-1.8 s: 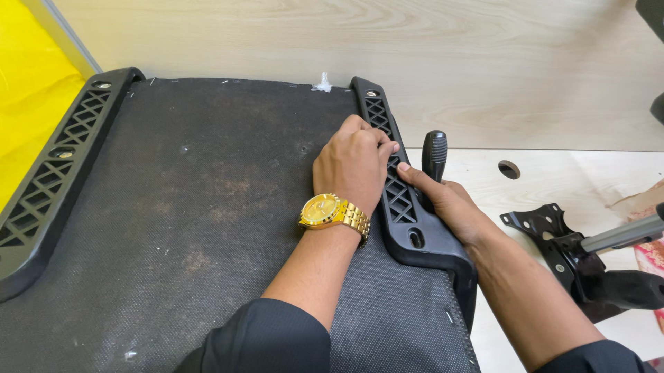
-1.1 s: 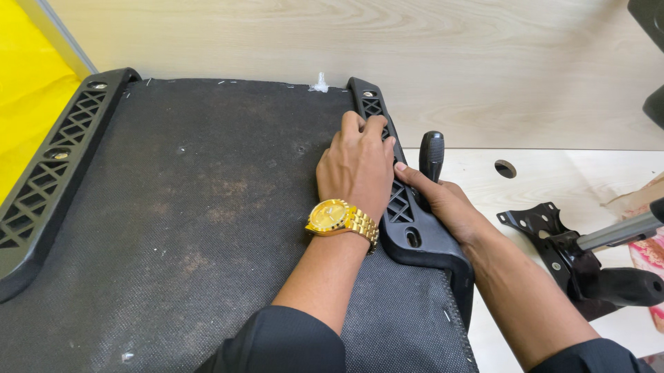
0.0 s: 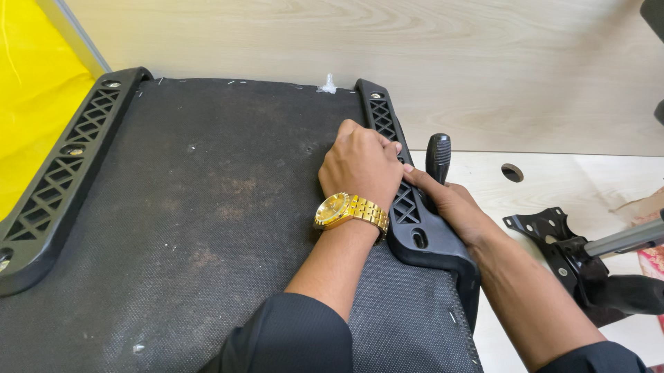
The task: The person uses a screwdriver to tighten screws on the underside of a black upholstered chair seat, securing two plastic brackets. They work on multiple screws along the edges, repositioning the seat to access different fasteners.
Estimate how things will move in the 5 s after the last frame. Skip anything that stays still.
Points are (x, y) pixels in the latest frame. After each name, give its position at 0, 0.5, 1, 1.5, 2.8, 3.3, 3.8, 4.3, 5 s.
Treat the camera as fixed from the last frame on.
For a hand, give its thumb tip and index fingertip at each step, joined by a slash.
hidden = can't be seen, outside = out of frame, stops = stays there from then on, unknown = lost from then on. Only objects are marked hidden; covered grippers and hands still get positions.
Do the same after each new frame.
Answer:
left hand: (398, 146)/(387, 156) (405, 151)/(382, 155) (388, 146)/(376, 143) (393, 147)/(390, 150) (397, 146)/(390, 147) (398, 144)/(387, 151) (400, 145)/(387, 138) (395, 143)/(391, 148) (403, 142)/(382, 150)

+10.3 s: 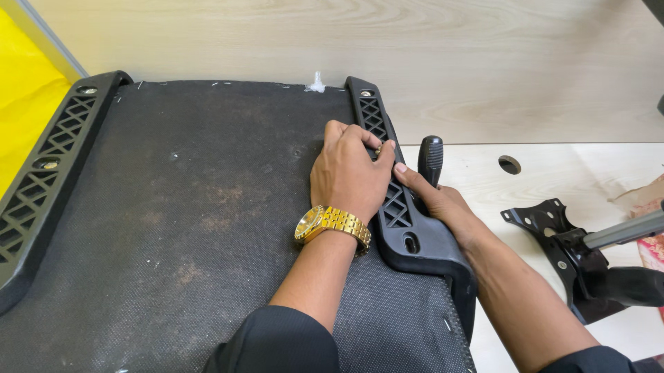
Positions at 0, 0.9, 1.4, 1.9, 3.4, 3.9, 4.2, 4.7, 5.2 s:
black-handled screwdriver: (430, 171) (430, 171) (428, 172) (429, 171) (479, 151) (485, 204) (490, 217) (489, 234) (480, 252)
left hand: (392, 145)/(373, 151) (393, 144)/(373, 150) (392, 146)/(379, 147) (389, 143)/(373, 151) (414, 129)/(390, 146) (448, 182)/(420, 189) (449, 187)/(417, 190) (430, 184)/(415, 182) (427, 185)/(415, 183)
right hand: (400, 168)/(393, 200) (402, 167)/(395, 199) (403, 167)/(394, 198) (402, 167)/(394, 198) (445, 140)/(421, 158) (451, 191)/(434, 205) (451, 207)/(436, 213) (456, 231)/(456, 248) (452, 248)/(453, 268)

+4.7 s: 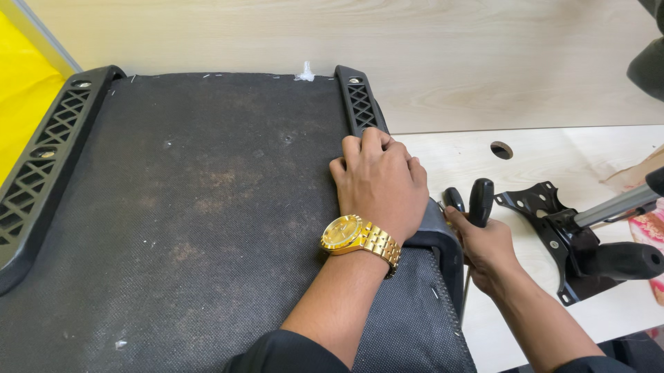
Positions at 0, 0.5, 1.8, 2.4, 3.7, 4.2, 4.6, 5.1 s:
black-handled screwdriver: (479, 211) (473, 232) (448, 114) outside outside outside outside outside
right hand: (447, 210)/(448, 227) (446, 230)/(448, 249) (447, 92)/(462, 86) outside outside outside outside outside

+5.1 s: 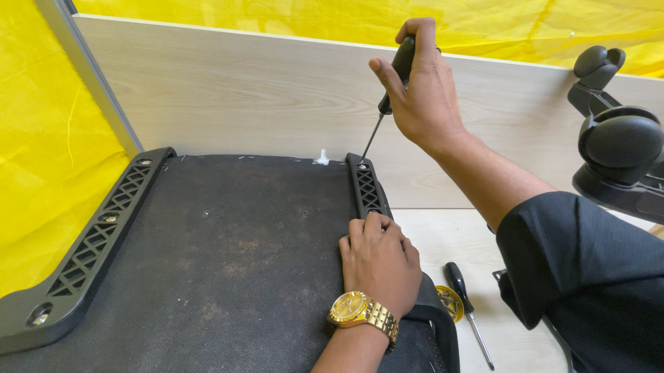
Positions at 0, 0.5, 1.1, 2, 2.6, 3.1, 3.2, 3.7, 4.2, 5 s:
right hand: (375, 64)/(402, 39) (389, 67)/(403, 35) (382, 63)/(400, 31) (377, 47)/(383, 20) (395, 52)/(391, 29) (390, 46)/(393, 31) (393, 44)/(392, 29) (385, 35)/(412, 48) (396, 39)/(407, 33) (389, 52)/(414, 48)

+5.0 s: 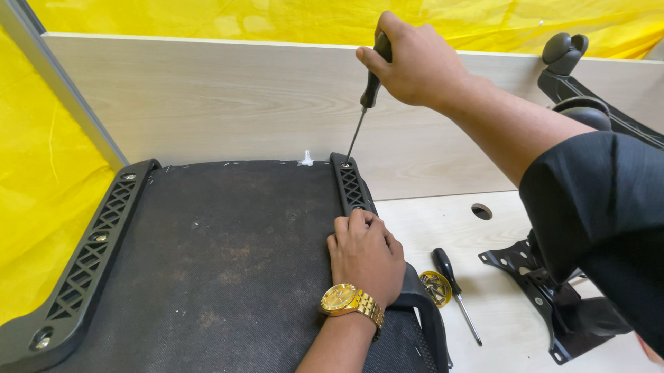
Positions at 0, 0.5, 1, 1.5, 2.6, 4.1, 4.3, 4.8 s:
left hand: (389, 236)/(383, 234) (389, 235)/(384, 233) (395, 237)/(389, 233) (397, 235)/(392, 236) (398, 235)/(394, 239) (399, 235)/(395, 241) (399, 233)/(394, 236) (400, 235)/(393, 236)
right hand: (362, 52)/(387, 47) (357, 45)/(395, 56) (353, 52)/(389, 68) (355, 39)/(383, 54) (352, 41)/(382, 52) (357, 32)/(371, 43) (344, 38)/(371, 43) (347, 43)/(364, 46)

